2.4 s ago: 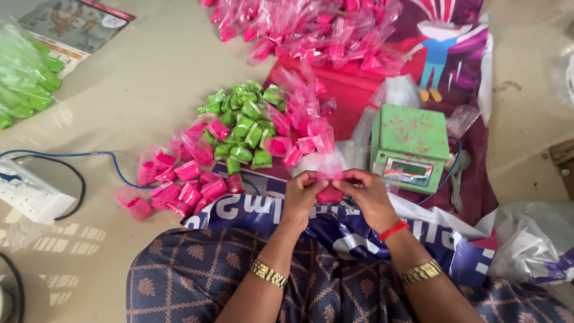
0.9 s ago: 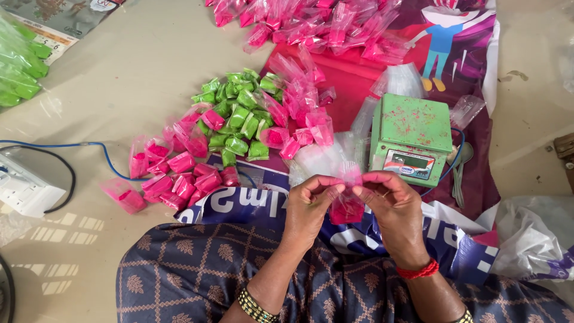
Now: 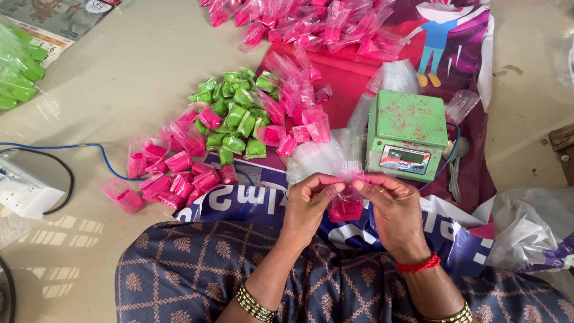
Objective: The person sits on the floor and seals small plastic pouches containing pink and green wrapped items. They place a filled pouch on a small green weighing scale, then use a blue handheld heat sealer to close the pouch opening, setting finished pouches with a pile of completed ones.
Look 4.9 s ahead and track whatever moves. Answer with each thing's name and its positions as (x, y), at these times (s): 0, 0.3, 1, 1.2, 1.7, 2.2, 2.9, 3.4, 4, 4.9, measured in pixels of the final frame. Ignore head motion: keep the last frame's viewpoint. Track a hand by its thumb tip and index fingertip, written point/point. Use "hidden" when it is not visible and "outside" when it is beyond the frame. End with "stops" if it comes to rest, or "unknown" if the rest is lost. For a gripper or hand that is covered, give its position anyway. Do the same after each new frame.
left hand: (340, 186)/(343, 185) (341, 187)/(343, 185) (353, 207)/(356, 200) (348, 201)/(352, 197) (344, 190)/(345, 189) (344, 189)/(342, 185) (343, 191)/(347, 190) (340, 191)/(346, 185) (336, 191)/(347, 190) (335, 191)/(346, 190)
right hand: (360, 186)/(360, 175) (361, 185)/(364, 177) (368, 180)/(372, 173) (367, 180)/(374, 163) (359, 189)/(357, 180) (361, 190)/(360, 181) (361, 192)/(358, 182) (364, 192)/(361, 182) (366, 197)/(355, 191) (368, 195)/(358, 188)

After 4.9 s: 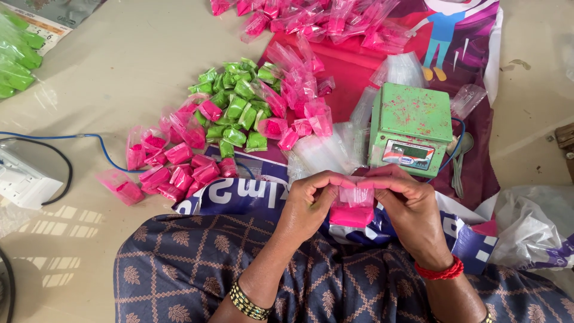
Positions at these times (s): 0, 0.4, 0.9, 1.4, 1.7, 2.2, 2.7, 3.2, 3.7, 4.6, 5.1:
clear pouch of pink powder: (352, 208) (350, 208) (350, 208) (353, 206) (352, 205) (354, 201) (351, 195) (350, 192) (355, 199) (349, 207) (348, 208)
left hand: (337, 186)/(349, 185) (335, 188)/(349, 185) (336, 186)/(349, 183) (349, 190)/(354, 182) (351, 199)/(355, 191) (350, 193)/(353, 187) (344, 187)/(347, 182) (344, 187)/(346, 177) (350, 192)/(353, 184) (344, 195)/(350, 186) (341, 194)/(351, 186)
right hand: (372, 191)/(361, 184) (374, 193)/(360, 183) (365, 196)/(360, 182) (367, 196)/(361, 180) (364, 196)/(361, 171) (368, 198)/(366, 186) (362, 192)/(358, 183) (363, 190)/(364, 181) (367, 189)/(369, 174) (359, 199)/(351, 187) (367, 203)/(348, 194)

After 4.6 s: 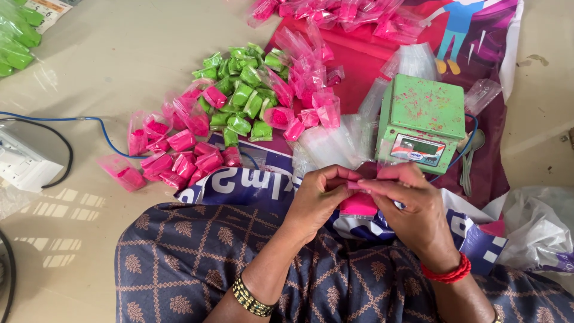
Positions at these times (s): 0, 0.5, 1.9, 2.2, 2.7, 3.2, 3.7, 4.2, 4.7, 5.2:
left hand: (354, 189)/(360, 179) (351, 187)/(361, 180) (348, 182)/(358, 176) (353, 187)/(362, 177) (361, 190)/(363, 185) (361, 190)/(364, 191) (354, 188)/(362, 187) (351, 183)/(359, 182) (351, 183)/(358, 179) (352, 183)/(357, 177)
right hand: (370, 193)/(363, 181) (378, 198)/(360, 187) (384, 201)/(362, 181) (373, 196)/(374, 171) (374, 189)/(375, 181) (373, 190)/(371, 179) (372, 194)/(367, 185) (375, 194)/(366, 178) (378, 201)/(361, 180) (383, 209)/(358, 185)

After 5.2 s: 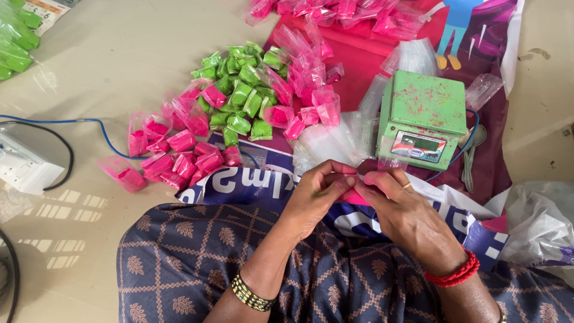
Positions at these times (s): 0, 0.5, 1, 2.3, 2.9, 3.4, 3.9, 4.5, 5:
clear pouch of pink powder: (355, 194) (363, 187) (365, 191) (366, 177) (367, 176) (365, 176) (377, 181) (373, 188) (378, 178)
left hand: (350, 180)/(355, 174) (355, 180)/(356, 173) (367, 190)/(366, 175) (357, 176)/(359, 174) (357, 175)/(358, 173) (349, 174)/(349, 169) (362, 180)/(364, 176) (368, 190)/(371, 170) (365, 185)/(362, 182)
right hand: (382, 206)/(355, 183) (384, 186)/(381, 166) (379, 188)/(379, 176) (373, 186)/(375, 168) (378, 187)/(379, 173) (372, 197)/(398, 170) (387, 185)/(383, 160) (388, 190)/(385, 177) (375, 198)/(373, 174)

